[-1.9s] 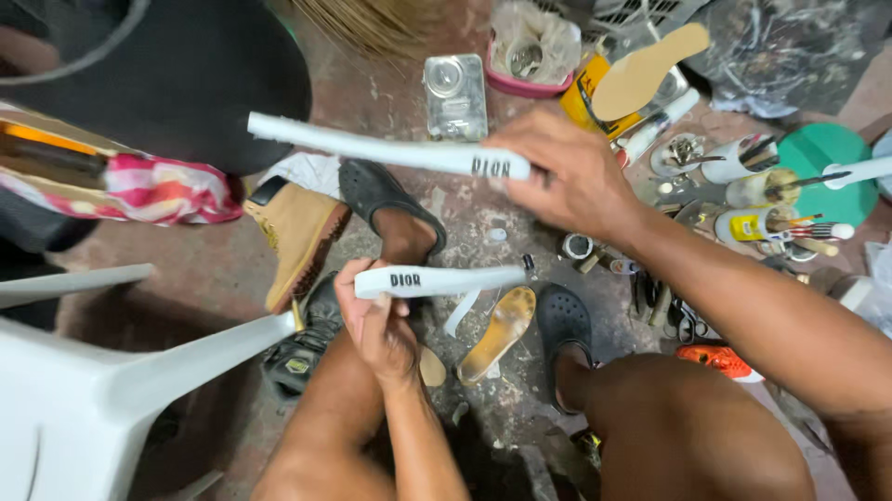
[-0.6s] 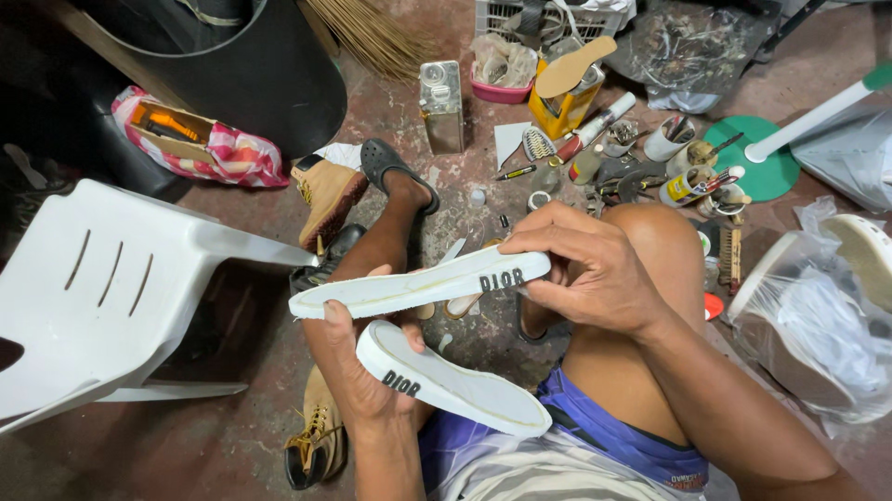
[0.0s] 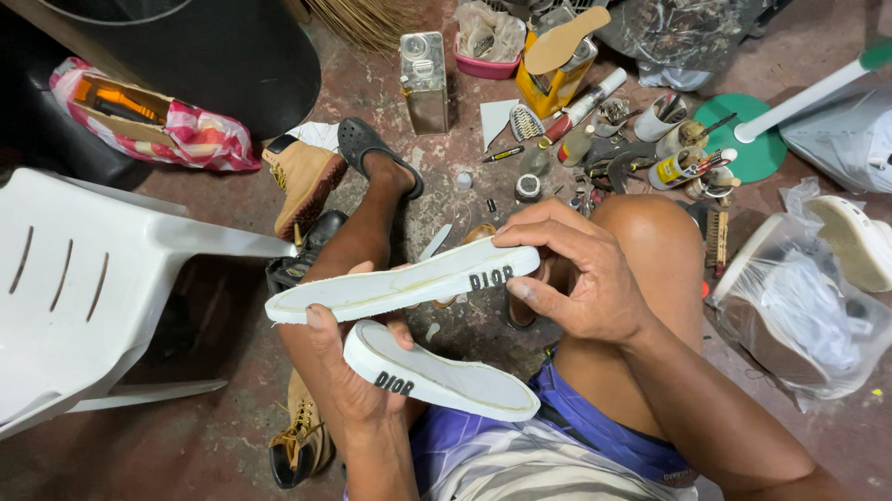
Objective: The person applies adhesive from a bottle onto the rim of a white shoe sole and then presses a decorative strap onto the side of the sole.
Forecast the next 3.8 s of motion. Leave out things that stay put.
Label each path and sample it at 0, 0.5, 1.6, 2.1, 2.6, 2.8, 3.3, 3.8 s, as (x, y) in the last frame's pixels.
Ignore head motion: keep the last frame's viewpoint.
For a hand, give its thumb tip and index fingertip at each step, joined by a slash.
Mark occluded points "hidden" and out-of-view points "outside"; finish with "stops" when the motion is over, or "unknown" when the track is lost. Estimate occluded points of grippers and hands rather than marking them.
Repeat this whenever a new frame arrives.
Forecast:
white DIOR shoe sole: (404, 285) (404, 284) (420, 262) (521, 218) (488, 273) (516, 285) (512, 303) (504, 302)
white DIOR shoe sole: (440, 374) (443, 369) (462, 338) (446, 324) (457, 348) (449, 361) (490, 327) (489, 321)
left hand: (306, 316)/(365, 272) (321, 314)/(365, 271) (333, 278)/(387, 250) (317, 297)/(365, 257) (370, 258)/(429, 277) (410, 228)/(456, 268) (414, 227)/(462, 252) (411, 234)/(458, 255)
right hand: (514, 284)/(503, 242) (516, 273)/(504, 240) (517, 265)/(502, 236) (532, 222)/(541, 180) (518, 220)/(497, 199) (534, 201)/(506, 189) (489, 221)/(464, 223) (479, 223)/(455, 228)

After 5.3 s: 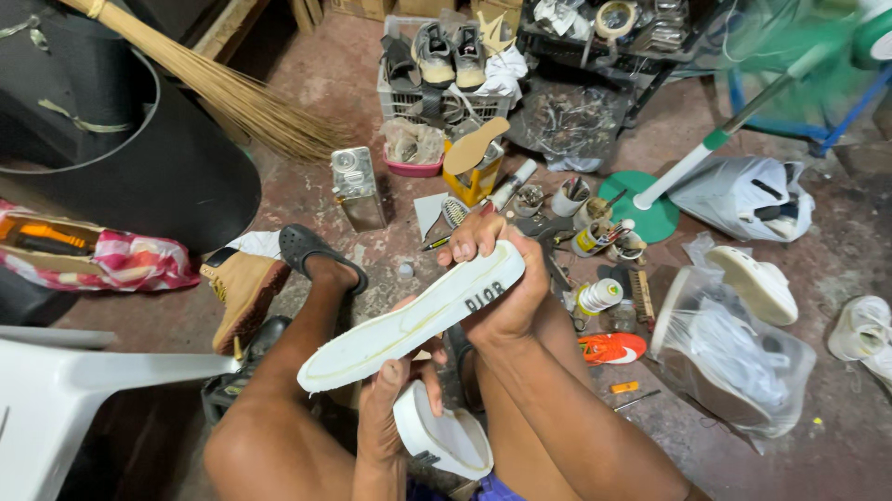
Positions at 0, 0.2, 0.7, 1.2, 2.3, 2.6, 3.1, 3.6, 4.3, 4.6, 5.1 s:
white DIOR shoe sole: (413, 320) (382, 333) (350, 348) (298, 348) (306, 346) (327, 328) (342, 323) (339, 329) (342, 337) (338, 334) (295, 341)
white DIOR shoe sole: (443, 431) (430, 428) (414, 428) (374, 399) (376, 195) (354, 148) (349, 150) (341, 146) (347, 156) (349, 160) (353, 167)
translucent glue bottle with thin nozzle: (406, 270) (406, 270) (406, 270) (406, 270) (406, 270) (406, 270) (406, 270) (406, 270) (422, 265) (419, 260) (437, 228)
left hand: (389, 362)/(413, 304) (366, 355)/(403, 307) (341, 360)/(382, 343) (293, 347)/(317, 341) (311, 332)/(328, 322) (339, 316)/(353, 307) (356, 312)/(366, 307) (352, 315)/(358, 310) (342, 331)/(354, 326) (339, 329)/(350, 322) (300, 342)/(321, 324)
right hand: (518, 233)/(491, 257) (478, 251)/(456, 280) (457, 255)/(426, 270) (528, 308)/(528, 303) (413, 209)/(430, 203) (385, 168)/(394, 157) (386, 171)/(382, 156) (374, 160)/(376, 143) (424, 278)/(420, 254) (415, 266)/(419, 255) (442, 244)/(438, 228)

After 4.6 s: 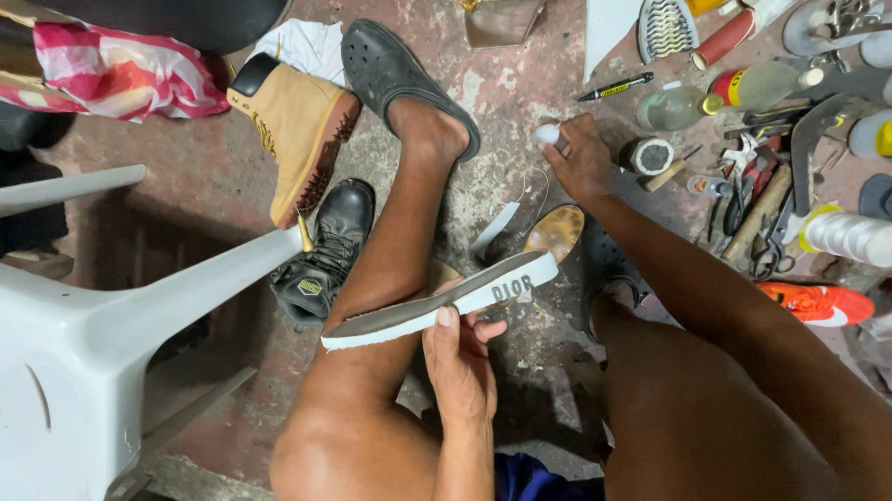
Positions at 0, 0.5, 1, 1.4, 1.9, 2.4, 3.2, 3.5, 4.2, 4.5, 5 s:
white DIOR shoe sole: (440, 305) (391, 394) (385, 484) outside outside outside (395, 496) (392, 495) outside outside outside
translucent glue bottle with thin nozzle: (549, 136) (666, 172) outside (765, 489) outside outside outside outside outside (787, 471) (661, 483)
left hand: (444, 305)/(456, 279) (405, 428)/(430, 347) outside/(432, 435) outside/(431, 445) outside/(437, 450) outside/(442, 447) outside/(445, 447) outside/(444, 444) outside/(417, 449) outside/(394, 465) outside
right hand: (542, 148)/(552, 131) (665, 213)/(665, 174) outside/(758, 482) outside/(763, 436) outside/(759, 452) outside/(742, 465) outside/(735, 488) outside/(745, 494) outside/(801, 485) outside/(775, 443) outside/(619, 456)

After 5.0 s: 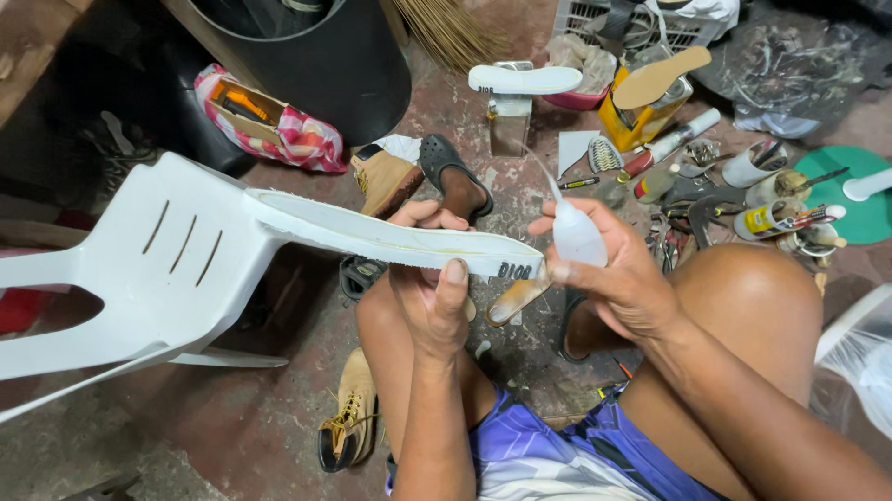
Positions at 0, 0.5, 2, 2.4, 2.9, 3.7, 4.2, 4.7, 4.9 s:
white DIOR shoe sole: (396, 241) (400, 228) (395, 226) (395, 228) (406, 255) (417, 329) (425, 327) (428, 323) (432, 322)
translucent glue bottle with thin nozzle: (577, 237) (569, 240) (553, 246) (551, 249) (545, 253) (530, 283) (524, 296) stops
left hand: (461, 265)/(430, 203) (447, 245)/(427, 206) (486, 257)/(423, 199) (483, 260)/(427, 205) (470, 274)/(432, 233) (456, 341)/(440, 321) (448, 339)/(427, 302) (450, 334)/(426, 301) (454, 330)/(423, 292)
right hand: (559, 270)/(551, 208) (546, 264)/(544, 213) (522, 272)/(530, 223) (520, 273)/(529, 224) (512, 274)/(521, 225) (511, 310)/(501, 260) (506, 316)/(494, 272) stops

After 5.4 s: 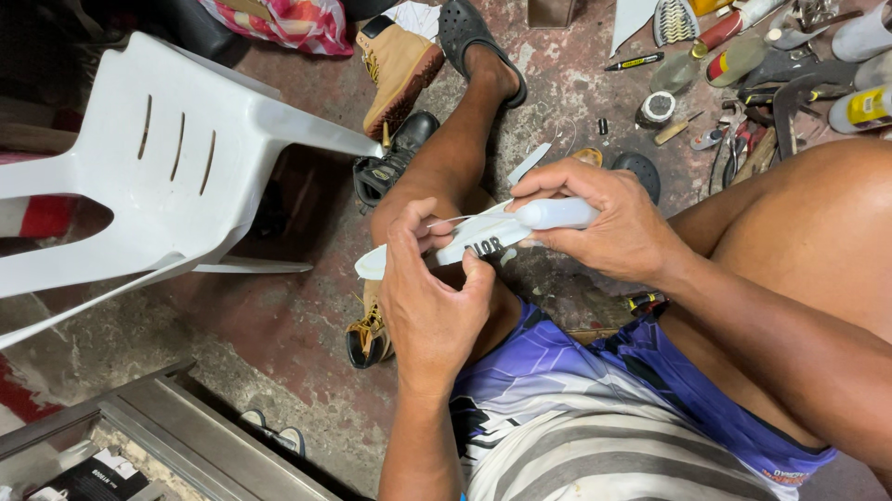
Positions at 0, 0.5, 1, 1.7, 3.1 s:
white DIOR shoe sole: (452, 241) (453, 242) (477, 280) (502, 305) (516, 313)
translucent glue bottle with thin nozzle: (555, 213) (556, 210) (572, 212) (756, 274) (744, 325)
left hand: (467, 252)/(425, 201) (470, 255)/(423, 207) (464, 320)/(487, 225) (522, 333)/(488, 235) (540, 342)/(501, 239)
right hand: (532, 236)/(521, 191) (537, 232)/(523, 188) (553, 247)/(531, 200) (729, 297)/(761, 244) (708, 331)/(760, 290)

